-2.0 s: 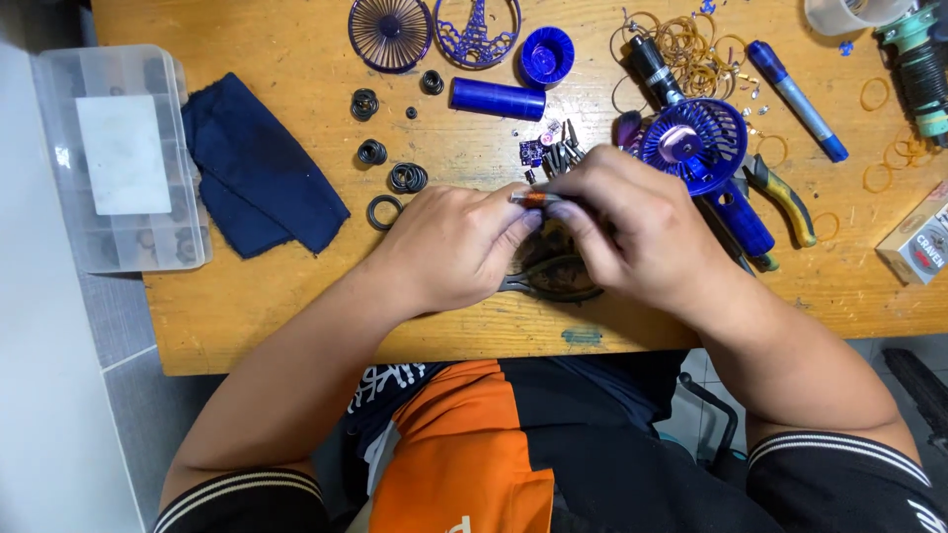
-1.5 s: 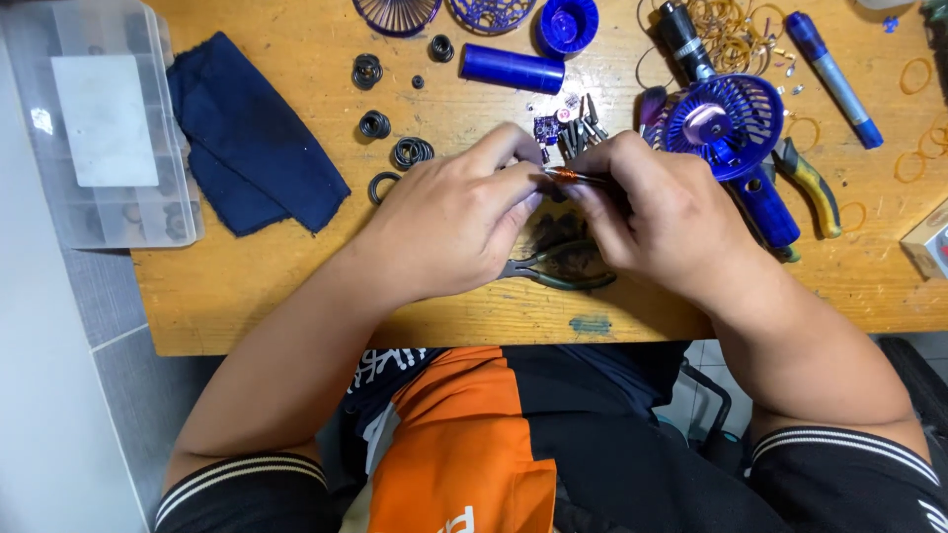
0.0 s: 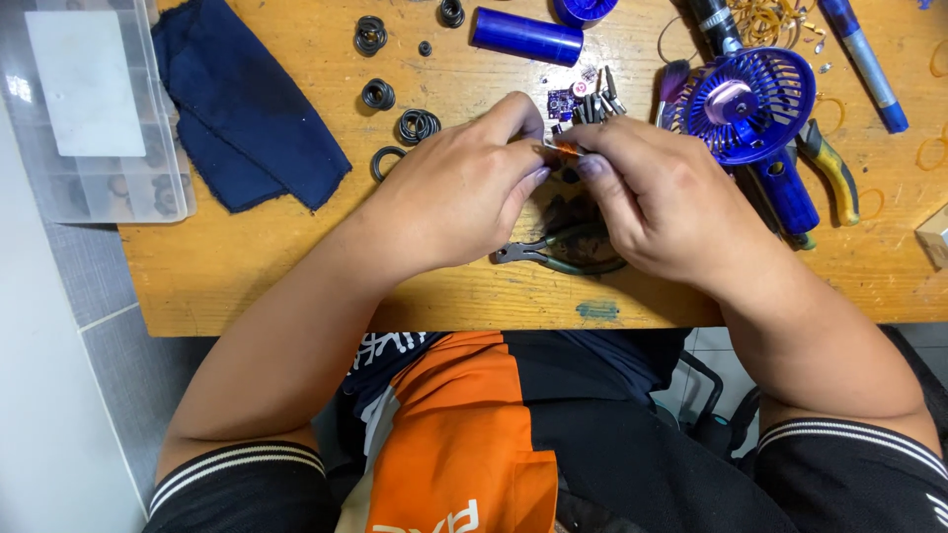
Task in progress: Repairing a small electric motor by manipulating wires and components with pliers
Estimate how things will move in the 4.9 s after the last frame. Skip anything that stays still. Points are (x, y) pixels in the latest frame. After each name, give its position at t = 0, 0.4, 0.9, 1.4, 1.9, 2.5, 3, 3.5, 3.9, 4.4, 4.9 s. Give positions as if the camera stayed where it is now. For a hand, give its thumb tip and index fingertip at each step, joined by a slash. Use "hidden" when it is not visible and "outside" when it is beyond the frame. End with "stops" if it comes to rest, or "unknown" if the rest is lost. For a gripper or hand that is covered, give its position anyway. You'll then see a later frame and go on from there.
small screwdriver with orange collar: (567, 151) (559, 143) (624, 129) (638, 125) (634, 115) (655, 137) (621, 123) (631, 156) (705, 67) (586, 211) (681, 100)
small motor rotor with copper windings: hidden (531, 175) (555, 174) (543, 148) (550, 138) (562, 154) (566, 143) (532, 99) (573, 152) (554, 123) (575, 149)
left hand: (545, 177)/(525, 178) (537, 187)/(532, 166) (551, 196)/(552, 165) (552, 168)/(548, 141) (564, 159)/(575, 112) (582, 185)/(579, 142) (555, 164)/(594, 98) (559, 126)/(539, 75) (567, 170)/(595, 121) (563, 143)/(568, 93) (570, 170)/(591, 118)
right hand: (588, 162)/(564, 135) (580, 157)/(572, 138) (623, 141)/(636, 131) (667, 123)/(635, 116) (664, 123)/(645, 108) (668, 148)/(625, 107) (638, 136)/(647, 131) (640, 170)/(640, 155) (709, 79)/(713, 78) (607, 216)/(576, 184) (689, 106)/(686, 100)

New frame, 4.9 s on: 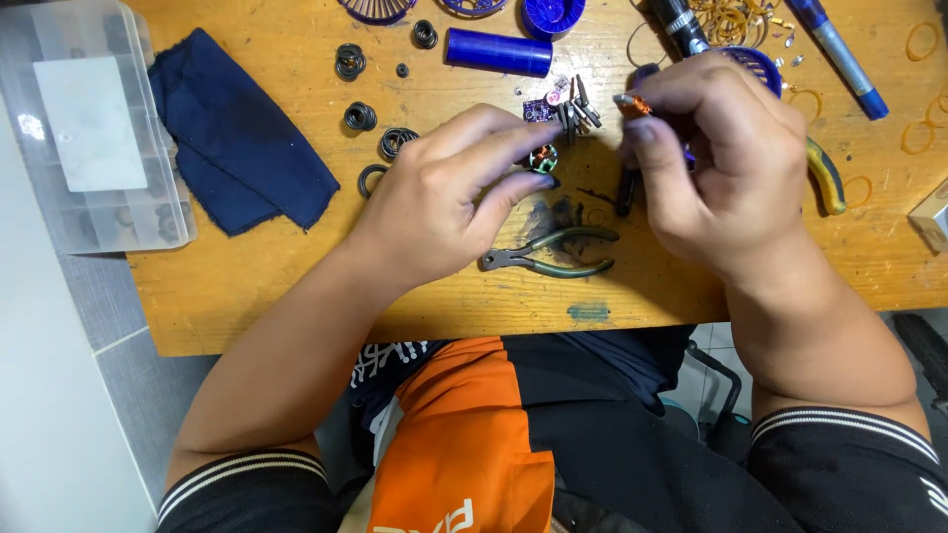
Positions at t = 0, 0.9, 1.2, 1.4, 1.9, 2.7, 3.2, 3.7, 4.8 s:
small screwdriver with orange collar: (635, 107) (569, 143) (564, 216) (609, 177) (602, 118) (638, 145) (624, 91) (597, 108) (536, 198)
small motor rotor with copper windings: (542, 158) (542, 171) (543, 170) (550, 175) (534, 167) (537, 158) (540, 169) (526, 194) hidden
left hand: (540, 179)/(554, 128) (541, 185)/(554, 136) (544, 185)/(555, 140) (540, 188)/(566, 141) (526, 175)/(561, 126) (543, 177)/(555, 140) (543, 187)/(563, 153) (541, 208)/(546, 164) (509, 159)/(520, 150)
right hand: (642, 112)/(642, 106) (576, 163)/(561, 124) (576, 224)/(560, 191) (605, 190)/(607, 169) (611, 119)/(607, 100) (620, 163)/(608, 140) (636, 103)/(611, 76) (611, 130)/(590, 88) (577, 189)/(550, 180)

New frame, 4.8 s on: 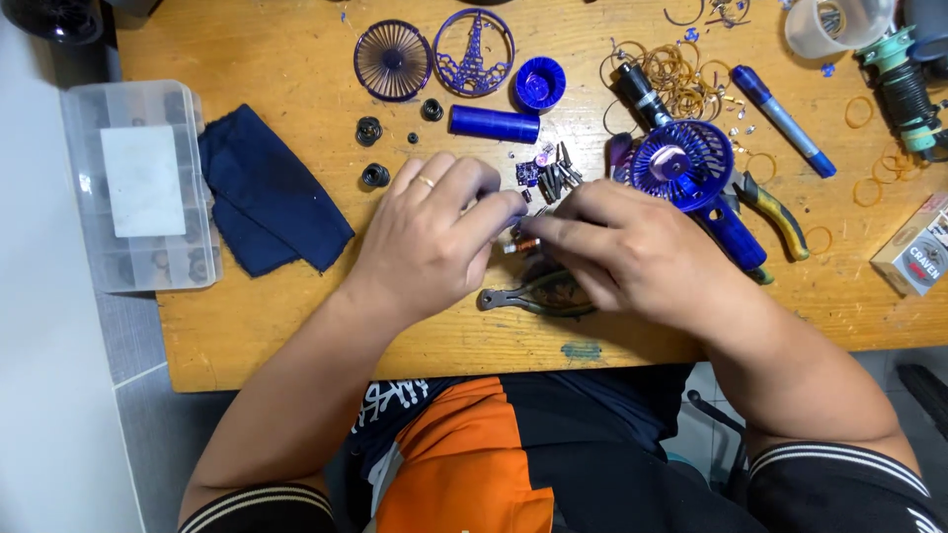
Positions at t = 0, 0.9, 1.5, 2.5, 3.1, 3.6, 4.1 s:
small screwdriver with orange collar: (527, 244) (548, 185) (537, 213) (533, 225) (529, 202) (533, 215) (520, 215)
left hand: (504, 211)/(513, 204) (504, 210)/(512, 197) (536, 231)/(546, 194) (541, 239)/(543, 213) (530, 221)/(536, 215) (520, 222)/(535, 214) (532, 234)/(536, 202)
right hand: (563, 237)/(539, 229) (569, 196)/(565, 181) (555, 226)/(555, 204) (555, 238)/(551, 216) (564, 208)/(554, 205) (566, 210)/(553, 200) (553, 215)/(554, 206)

